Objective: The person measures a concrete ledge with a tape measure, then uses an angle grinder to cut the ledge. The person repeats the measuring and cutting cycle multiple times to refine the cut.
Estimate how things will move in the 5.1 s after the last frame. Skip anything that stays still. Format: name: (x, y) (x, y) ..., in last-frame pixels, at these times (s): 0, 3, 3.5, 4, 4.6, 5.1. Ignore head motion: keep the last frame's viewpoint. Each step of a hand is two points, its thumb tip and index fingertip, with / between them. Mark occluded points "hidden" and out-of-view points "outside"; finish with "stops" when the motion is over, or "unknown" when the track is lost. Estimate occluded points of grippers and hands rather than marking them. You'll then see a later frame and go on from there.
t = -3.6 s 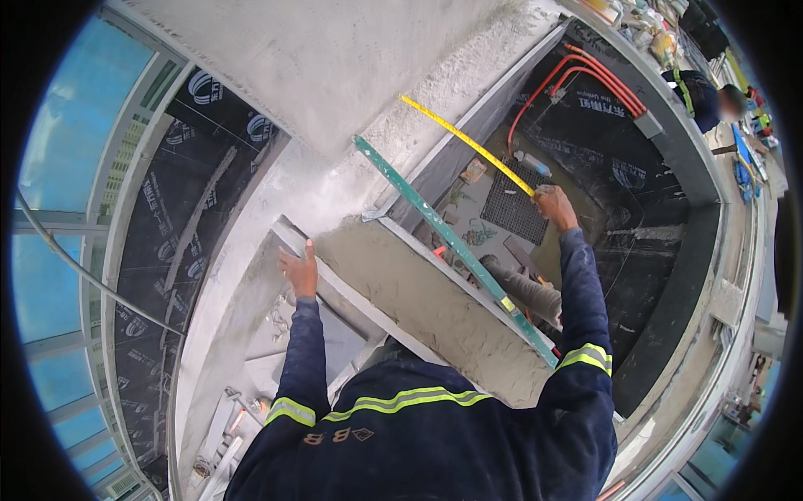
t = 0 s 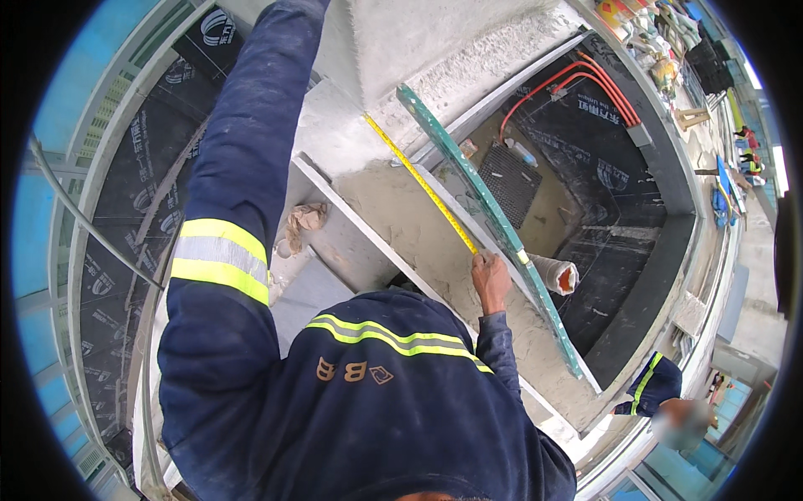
orange tape measure with yellow blade: (482, 256) (481, 266) (377, 287) (304, 300) (288, 281) (279, 268)
right hand: (479, 256)/(481, 256) (466, 261)/(484, 248) (397, 248)/(403, 236) (351, 253)/(342, 231) (366, 238)/(367, 215) (381, 232)/(385, 208)

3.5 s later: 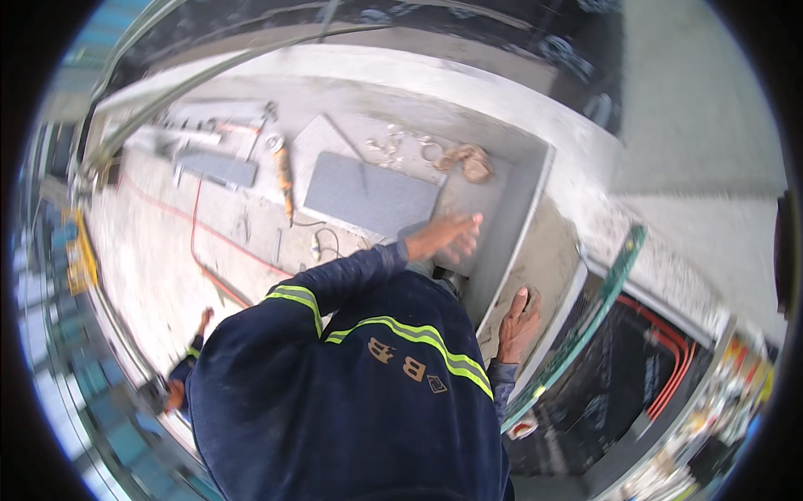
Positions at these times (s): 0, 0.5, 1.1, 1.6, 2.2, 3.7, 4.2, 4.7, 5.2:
orange tape measure with yellow blade: (462, 278) (405, 204) (404, 171) (417, 160) stops
orange angle grinder: (284, 172) (284, 172) (284, 172) (288, 166) (278, 171) (459, 222) (453, 235) (476, 240) (531, 241)
left hand: (479, 218)/(481, 233) (419, 208)/(412, 206) (414, 182)/(398, 166) (298, 190)/(278, 193) (295, 159)/(276, 154) (423, 249)/(431, 218) (437, 274)/(435, 238) (463, 274)/(468, 231) (442, 192)/(442, 196)
right hand: (519, 290)/(526, 288) (491, 244)/(508, 226) (508, 251)/(531, 244) (519, 263)/(541, 258) (498, 262)/(528, 247) (541, 300)/(546, 297) (477, 257)/(473, 238) (488, 241)/(478, 225) (568, 251)/(549, 215)

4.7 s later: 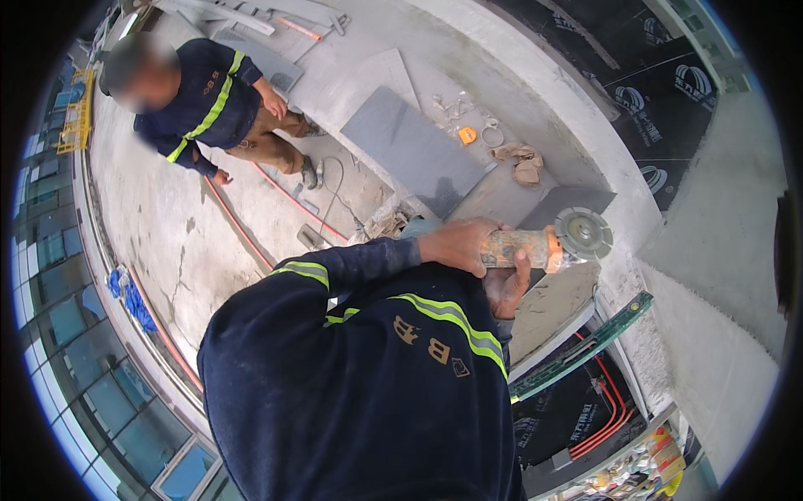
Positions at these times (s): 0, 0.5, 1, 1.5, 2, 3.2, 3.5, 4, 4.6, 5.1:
orange tape measure with yellow blade: (467, 135) (467, 135) (459, 130) (260, 189) hidden hidden hidden hidden hidden hidden
orange angle grinder: (521, 249) (580, 273) (606, 284) (553, 306) (597, 315) (572, 311) (558, 310) (564, 302) (566, 256) (576, 266)
long green spirit level: (577, 356) (577, 356) (577, 356) (577, 356) (577, 356) (577, 356) (577, 356) (577, 356) (498, 388) (415, 471)
left hand: (482, 269)/(502, 230) (490, 178)/(486, 180) (469, 146)/(463, 123) (270, 186)/(247, 187) (261, 167)/(240, 168) (491, 275)/(527, 238) (482, 257)/(506, 236) (499, 237)/(522, 227) (508, 220)/(531, 213) (519, 230)/(544, 227)
right hand: (521, 250)/(514, 228) (595, 300)/(590, 257) (571, 347)/(572, 312) (570, 338)/(572, 301) (559, 305)/(557, 275) (548, 285)/(547, 270) (543, 301)/(543, 286) (551, 291)/(552, 276) (508, 361)/(512, 369) (429, 456)/(430, 462)

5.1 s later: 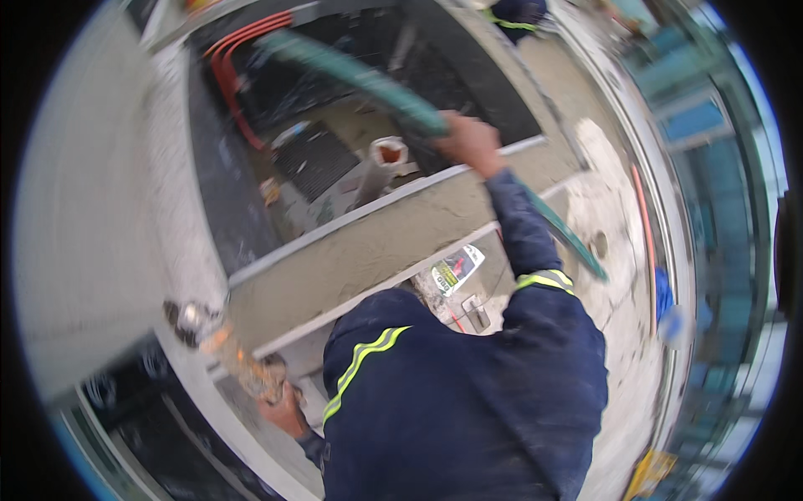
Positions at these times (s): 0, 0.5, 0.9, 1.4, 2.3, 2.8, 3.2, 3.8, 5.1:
orange angle grinder: (236, 358) (249, 356) (256, 363) (260, 358) (262, 319) (256, 310) (249, 312) (249, 315) (249, 321)
long green spirit level: (467, 135) (473, 157) (445, 152) (431, 148) (358, 159) stops
left hand: (284, 382)/(262, 379) (294, 388)/(276, 387) (296, 392)/(278, 393) (292, 396)/(268, 389) (284, 372)/(263, 365) (278, 363)/(257, 355) (261, 364)/(249, 357) (258, 365)/(248, 358) (259, 372)/(251, 365)
right hand: (441, 140)/(444, 128) (471, 167)/(478, 157) (448, 166)/(461, 157) (435, 166)/(450, 148) (293, 294)/(295, 283) (245, 298)/(249, 297) (238, 298)/(242, 298) (239, 301)/(243, 301) (238, 309)/(242, 307)

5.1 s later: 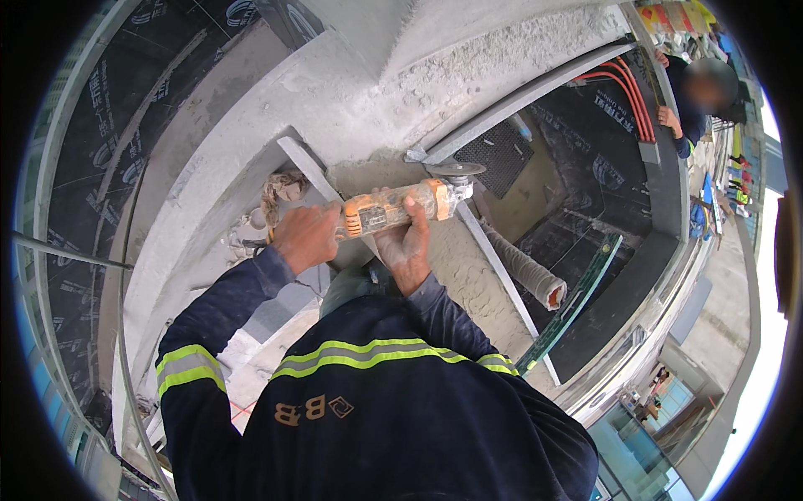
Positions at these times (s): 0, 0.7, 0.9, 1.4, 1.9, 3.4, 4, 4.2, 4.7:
orange angle grinder: (389, 209) (387, 209) (389, 209) (386, 211) (385, 211) (381, 215) (375, 223) (377, 219) (379, 217)
left hand: (326, 232)/(327, 216) (322, 233)/(325, 216) (323, 234)/(326, 217) (324, 237)/(324, 221) (321, 238)/(324, 219) (320, 249)/(321, 230) (317, 256)/(319, 228) (319, 252)/(321, 222) (319, 250)/(321, 221)
right hand: (408, 201)/(398, 189) (404, 201)/(396, 190) (406, 200)/(397, 190) (405, 201)/(393, 191) (403, 202)/(391, 191) (399, 206)/(386, 194) (393, 214)/(383, 201) (393, 208)/(384, 196) (394, 206)/(385, 194)

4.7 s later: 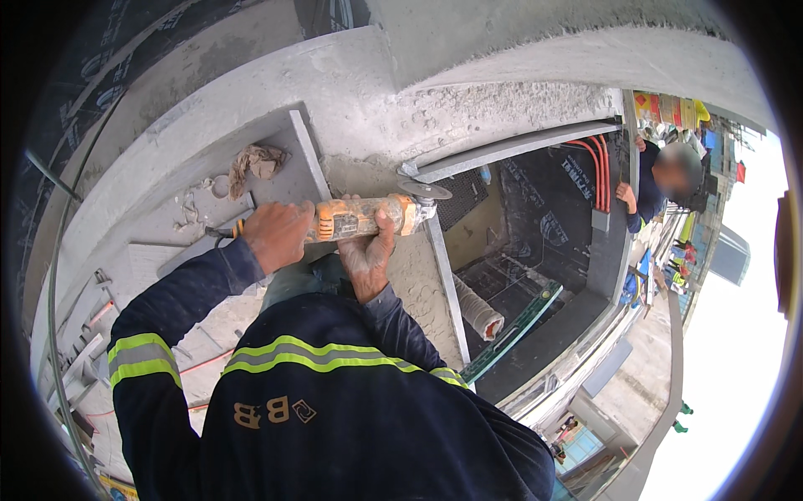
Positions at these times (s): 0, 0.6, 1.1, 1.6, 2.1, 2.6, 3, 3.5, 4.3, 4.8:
orange angle grinder: (360, 218) (361, 216) (365, 231) (366, 222) (367, 217) (370, 219) (368, 218) (369, 219) (367, 219) (379, 240)
left hand: (293, 234)/(302, 206) (295, 231)/(300, 213) (301, 247)/(304, 224) (300, 241)/(308, 213) (301, 233)/(309, 208) (304, 235)/(312, 209) (302, 235)/(310, 209) (305, 235)/(312, 210) (304, 234)/(312, 208) (308, 253)/(311, 235)
right hand: (379, 212)/(368, 198) (381, 211)/(366, 197) (386, 226)/(368, 210) (386, 218)/(371, 203) (386, 213)/(373, 200) (389, 214)/(374, 201) (388, 214)/(375, 200) (388, 214)/(376, 201) (388, 214)/(375, 201) (397, 236)/(384, 218)

